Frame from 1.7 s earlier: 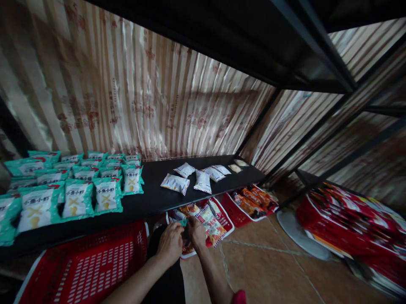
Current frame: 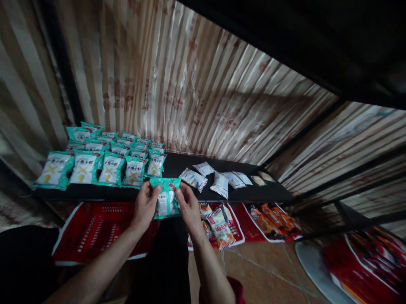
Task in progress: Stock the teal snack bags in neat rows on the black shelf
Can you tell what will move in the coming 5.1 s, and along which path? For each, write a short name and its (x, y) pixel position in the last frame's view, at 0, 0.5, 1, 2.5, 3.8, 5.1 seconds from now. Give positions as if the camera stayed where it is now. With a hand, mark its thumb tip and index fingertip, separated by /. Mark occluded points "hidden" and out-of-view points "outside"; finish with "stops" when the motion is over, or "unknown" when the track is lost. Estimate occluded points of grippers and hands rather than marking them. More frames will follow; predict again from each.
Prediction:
teal snack bag: (166, 197) (149, 193) (138, 195) (139, 194) (156, 189) (157, 172)
left hand: (161, 186)/(158, 185) (142, 179)/(142, 180) (132, 182)/(133, 181) (140, 192)/(137, 188) (152, 192)/(149, 188) (145, 196)/(150, 186)
right hand: (177, 190)/(176, 183) (151, 199)/(154, 188) (142, 207)/(149, 193) (147, 219)/(146, 199) (157, 197)/(156, 190) (156, 179)/(161, 171)

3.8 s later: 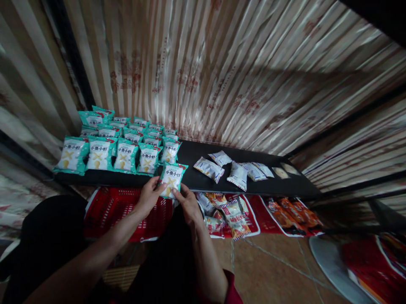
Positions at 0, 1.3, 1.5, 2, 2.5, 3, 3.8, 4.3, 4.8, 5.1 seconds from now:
teal snack bag: (171, 180) (171, 161) stops
left hand: (168, 183)/(164, 178) (160, 185)/(165, 176) (159, 185)/(164, 176) (160, 185)/(172, 178) (167, 187)/(176, 179) (168, 188)/(174, 178) (168, 187)/(176, 175) stops
right hand: (173, 189)/(172, 181) (171, 168)/(175, 160) (171, 169)/(174, 161) (181, 166)/(181, 161) (190, 161)/(185, 156) (185, 152)/(174, 152) unknown

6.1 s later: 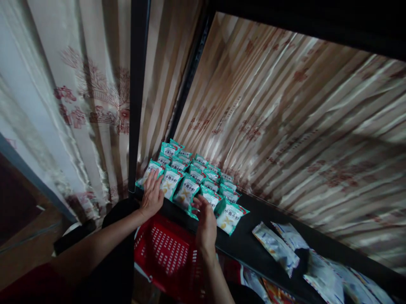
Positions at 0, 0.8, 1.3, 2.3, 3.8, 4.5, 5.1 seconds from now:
left hand: (160, 189)/(165, 174) (158, 176)/(150, 162) (157, 176)/(150, 162) (160, 168)/(155, 156) (163, 167)/(160, 159) stops
right hand: (209, 204)/(200, 197) (162, 163)/(159, 161) (159, 164)/(160, 166) (166, 157)/(165, 157) (167, 153)/(165, 155) (168, 151)/(167, 153) (176, 149)/(177, 150)

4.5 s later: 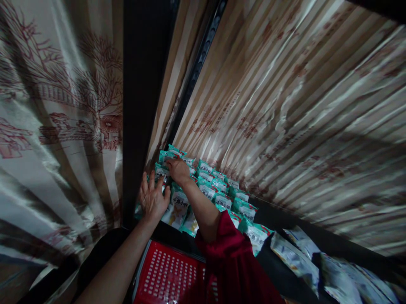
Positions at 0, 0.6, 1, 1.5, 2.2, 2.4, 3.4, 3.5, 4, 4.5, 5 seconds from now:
left hand: (167, 187)/(163, 178) (167, 187)/(163, 178) (167, 187)/(163, 179) (167, 187)/(163, 179) (167, 187)/(163, 179) (167, 187)/(164, 179) (176, 207)/(177, 194) (176, 212)/(180, 199) (175, 232)/(183, 217) (174, 233)/(183, 219) (173, 236)/(182, 223)
right hand: (168, 164)/(166, 164) (178, 159)/(178, 160) (176, 159)/(176, 159) (175, 159)/(176, 157) (184, 158)/(183, 154) (184, 159)/(182, 154) (200, 218)/(195, 204) (197, 227)/(192, 212) (187, 237)/(186, 217) (185, 237)/(185, 218) (183, 236)/(184, 217)

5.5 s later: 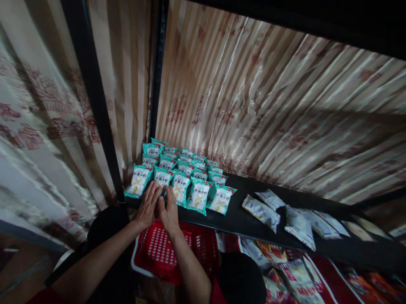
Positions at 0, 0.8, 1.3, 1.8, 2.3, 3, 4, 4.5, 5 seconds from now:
right hand: (162, 197)/(166, 187) (160, 192)/(163, 183) (160, 192)/(163, 184) (160, 192)/(164, 184) (162, 188)/(165, 181) (163, 191)/(166, 183) (168, 185)/(168, 178) (169, 181)/(168, 175) (172, 177)/(171, 171)

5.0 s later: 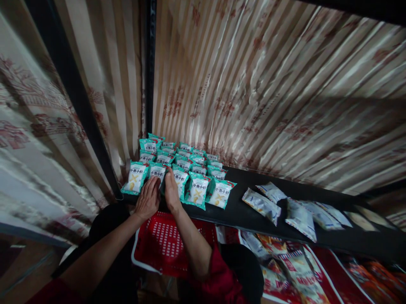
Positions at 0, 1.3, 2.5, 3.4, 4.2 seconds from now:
left hand: (158, 194)/(159, 180) (157, 193)/(161, 181) (166, 149)/(169, 147) (167, 147)/(168, 149) (166, 147)/(167, 151)
right hand: (169, 173)/(169, 167) (169, 157)/(170, 156) (180, 146)/(177, 149) (173, 149)/(172, 146) (170, 141)/(170, 142)

